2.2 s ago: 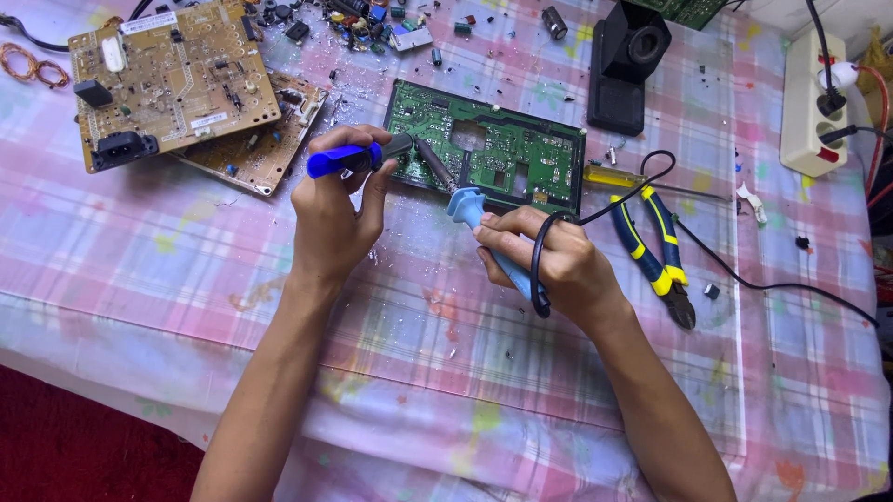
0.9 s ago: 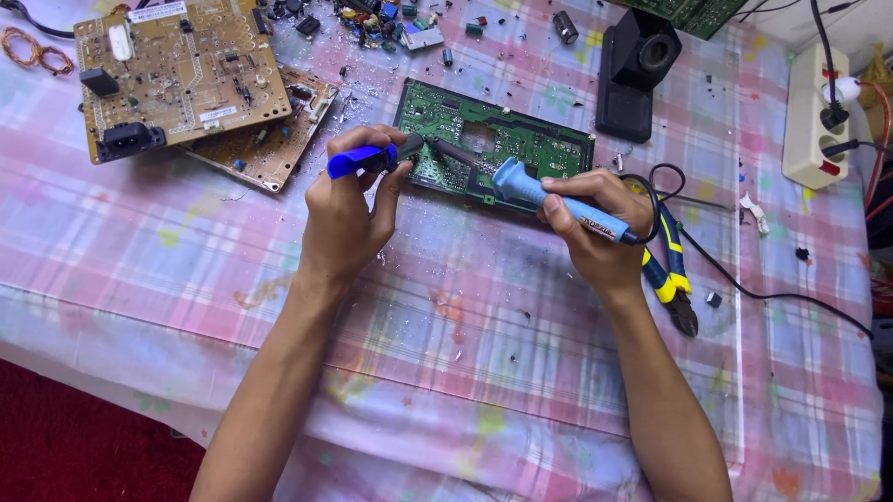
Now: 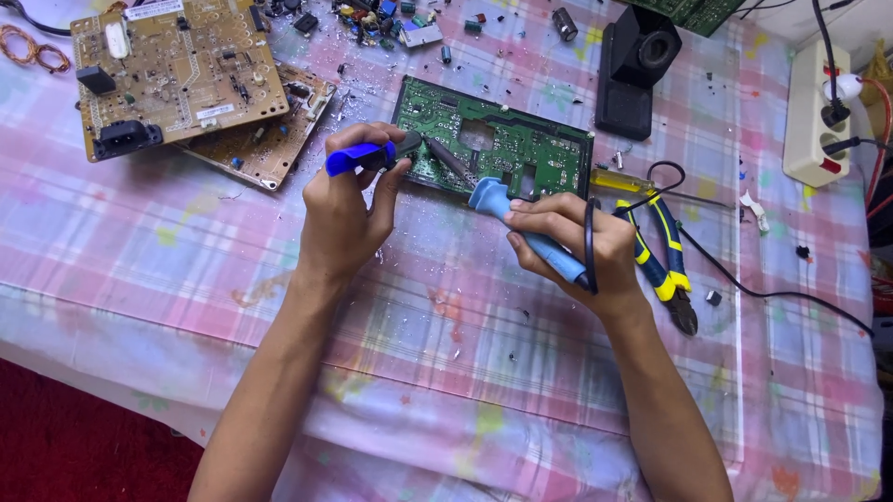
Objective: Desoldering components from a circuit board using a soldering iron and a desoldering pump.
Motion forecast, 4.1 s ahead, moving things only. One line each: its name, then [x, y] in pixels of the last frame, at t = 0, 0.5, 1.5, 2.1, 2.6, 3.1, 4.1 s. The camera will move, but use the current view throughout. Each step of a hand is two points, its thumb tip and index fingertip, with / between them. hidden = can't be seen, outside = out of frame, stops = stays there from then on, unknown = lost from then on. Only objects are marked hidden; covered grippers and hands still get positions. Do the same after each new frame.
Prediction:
light blue soldering iron: [498, 204] [480, 214] [529, 176] [530, 177] [530, 176] [534, 174] [584, 154]
blue and silver desoldering pump: [377, 155] [375, 154] [376, 156] [374, 156] [377, 156] [376, 156] [429, 47]
left hand: [405, 157]/[383, 140] [405, 156]/[382, 142] [403, 158]/[381, 142] [402, 158]/[379, 141] [403, 159]/[381, 141] [402, 158]/[380, 143] [447, 62]/[441, 5]
right hand: [512, 230]/[509, 228] [487, 248]/[483, 246] [557, 179]/[549, 176] [557, 180]/[552, 175] [556, 179]/[552, 174] [567, 172]/[562, 166] [626, 158]/[613, 155]

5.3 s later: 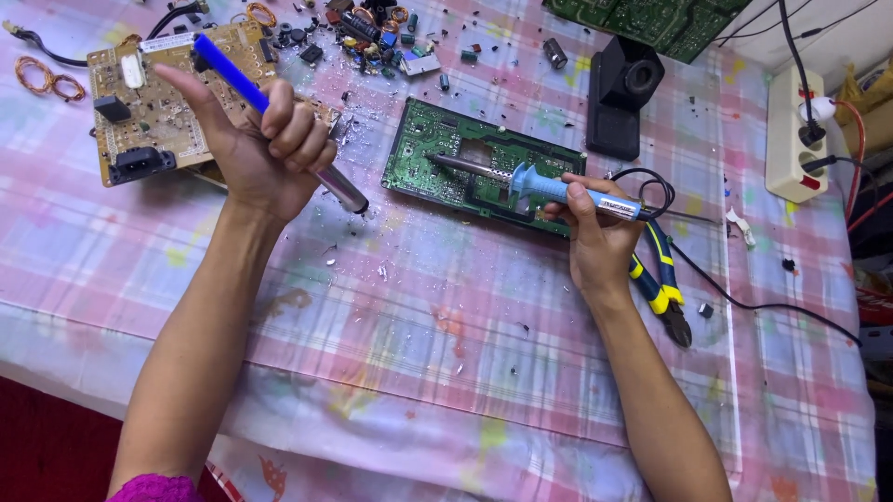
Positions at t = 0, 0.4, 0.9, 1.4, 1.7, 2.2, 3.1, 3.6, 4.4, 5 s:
blue and silver desoldering pump: [286, 127] [276, 129] [290, 93] [339, 107] [349, 115] [354, 121] [353, 127] [356, 130] [355, 130] [450, 232]
left hand: [174, 81]/[263, 138] [214, 77]/[252, 84] [306, 94]/[283, 43] [357, 114]/[326, 78] [372, 126]/[340, 89] [377, 130]/[345, 95] [381, 136]/[342, 102] [384, 140]/[346, 106] [383, 138]/[342, 106] [490, 285]/[479, 240]
right hand: [573, 184]/[566, 181] [570, 185]/[565, 180] [571, 185]/[566, 182] [569, 187]/[563, 182] [565, 191]/[562, 187] [565, 190]/[561, 189] [566, 189]/[564, 192] [560, 194]/[558, 190] stops

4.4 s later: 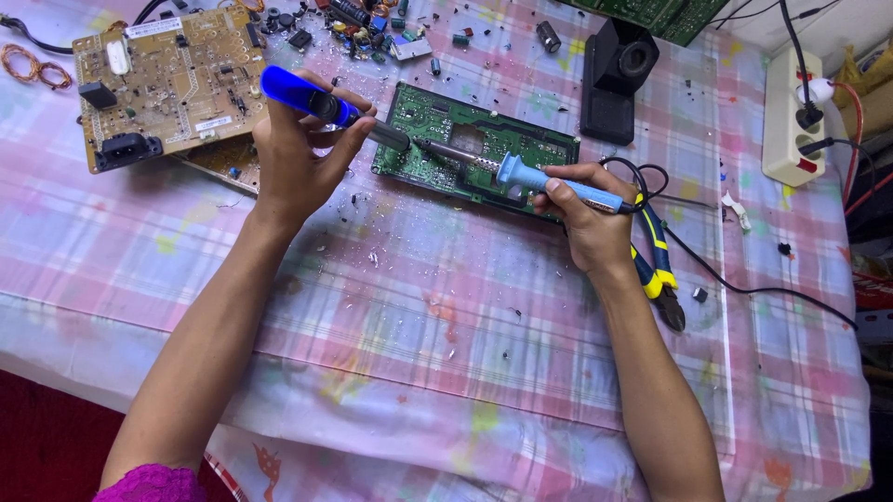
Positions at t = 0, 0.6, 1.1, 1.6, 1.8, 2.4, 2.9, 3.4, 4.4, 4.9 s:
blue and silver desoldering pump: [340, 112] [436, 213] [472, 267] [524, 346] [551, 387] [348, 72] [367, 96] [366, 103] [356, 119] [359, 125]
left hand: [370, 120]/[326, 87] [477, 266]/[465, 221] outside outside/[694, 497] [559, 300]/[596, 321] [390, 91]/[340, 36] [403, 113]/[359, 69] [405, 120]/[358, 81] [382, 119]/[342, 101] [385, 124]/[348, 106]

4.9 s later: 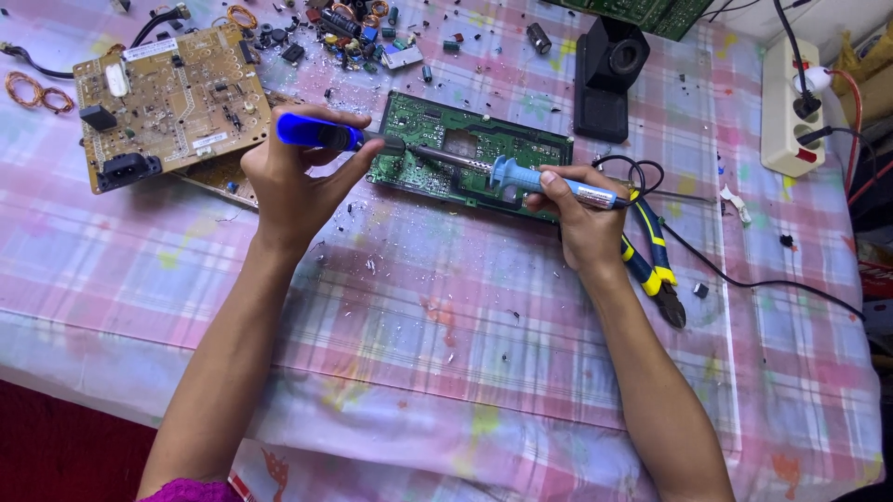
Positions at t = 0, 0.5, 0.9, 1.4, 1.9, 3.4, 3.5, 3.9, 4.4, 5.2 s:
light blue soldering iron: [515, 176] [517, 174] [518, 176] [517, 177] [497, 195] [470, 208] [468, 209] stops
right hand: [540, 171]/[543, 164] [545, 170]/[547, 169] [549, 172]/[550, 174] [548, 173]/[550, 174] [506, 214]/[510, 206] [489, 239]/[483, 237] [487, 240]/[481, 240] [480, 246]/[470, 246] [477, 247]/[470, 245] [485, 250]/[480, 243]

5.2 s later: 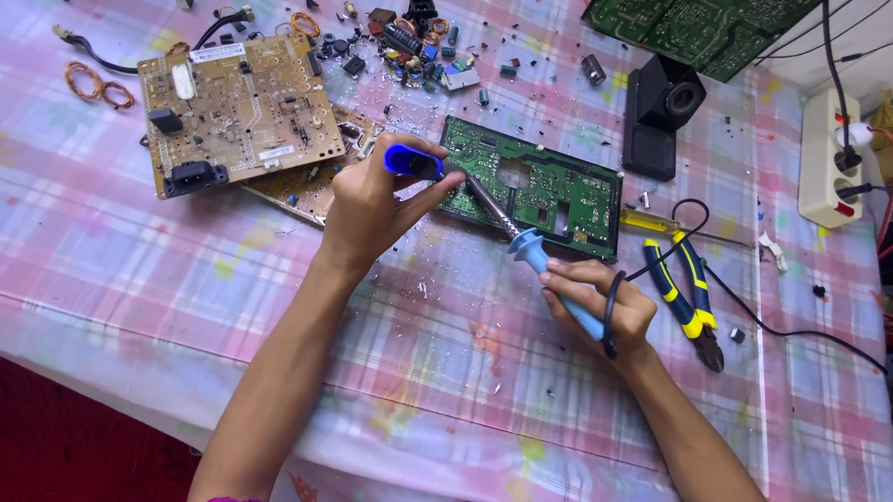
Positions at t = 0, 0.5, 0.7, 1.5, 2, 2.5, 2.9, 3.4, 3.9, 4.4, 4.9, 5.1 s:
light blue soldering iron: [532, 251] [544, 247] [545, 244] [534, 260] [511, 267] [543, 251] [573, 239] [605, 236] [605, 218] [595, 194] [587, 195] [587, 195]
blue and silver desoldering pump: [430, 167] [429, 165] [431, 164] [431, 178] [424, 174] [428, 178] [431, 178] [504, 93] [395, 82] [358, 113] [347, 129] [348, 132]
left hand: [456, 173]/[431, 161] [455, 170]/[426, 155] [457, 170]/[428, 156] [459, 182]/[432, 168] [454, 180]/[429, 167] [459, 184]/[432, 170] [461, 187]/[436, 169] [520, 118]/[523, 45] [419, 77]/[400, 51] [364, 97]/[377, 126] [271, 99]/[344, 151] [294, 93]/[350, 157]
right hand: [550, 290]/[547, 284] [561, 280]/[560, 275] [563, 276]/[562, 271] [546, 294]/[541, 292] [519, 304]/[516, 302] [562, 275]/[563, 267] [600, 261]/[599, 254] [633, 257]/[632, 249] [641, 230]/[639, 219] [649, 193]/[634, 196] [640, 189]/[626, 199] [635, 187]/[625, 194]

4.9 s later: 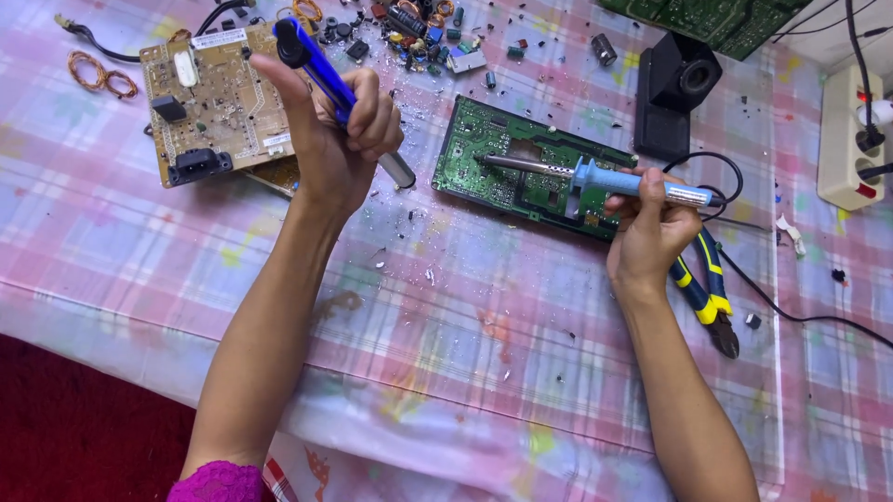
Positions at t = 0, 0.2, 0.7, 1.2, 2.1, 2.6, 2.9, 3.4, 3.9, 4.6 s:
light blue soldering iron: [597, 177] [598, 177] [597, 174] [599, 177] [597, 177] [597, 179] [594, 181] [598, 178] [596, 180] [573, 203]
blue and silver desoldering pump: [347, 107] [349, 111] [361, 101] [424, 105] [431, 121] [433, 124] [432, 125] [434, 129] stops
left hand: [267, 75]/[346, 132] [292, 69]/[352, 138] [365, 80]/[321, 71] [452, 109]/[424, 61] [467, 136]/[438, 90] [466, 137]/[439, 92] [464, 136]/[437, 91] [465, 139]/[438, 100] [469, 144]/[447, 109] [468, 144]/[445, 114]
right hand: [653, 170]/[638, 180] [648, 168]/[637, 175] [638, 169]/[633, 173] [641, 169]/[634, 173] [635, 172]/[634, 174] [635, 172]/[633, 177] [631, 175]/[629, 178] [640, 172]/[633, 175] [644, 176]/[635, 183] [612, 204]/[610, 217]

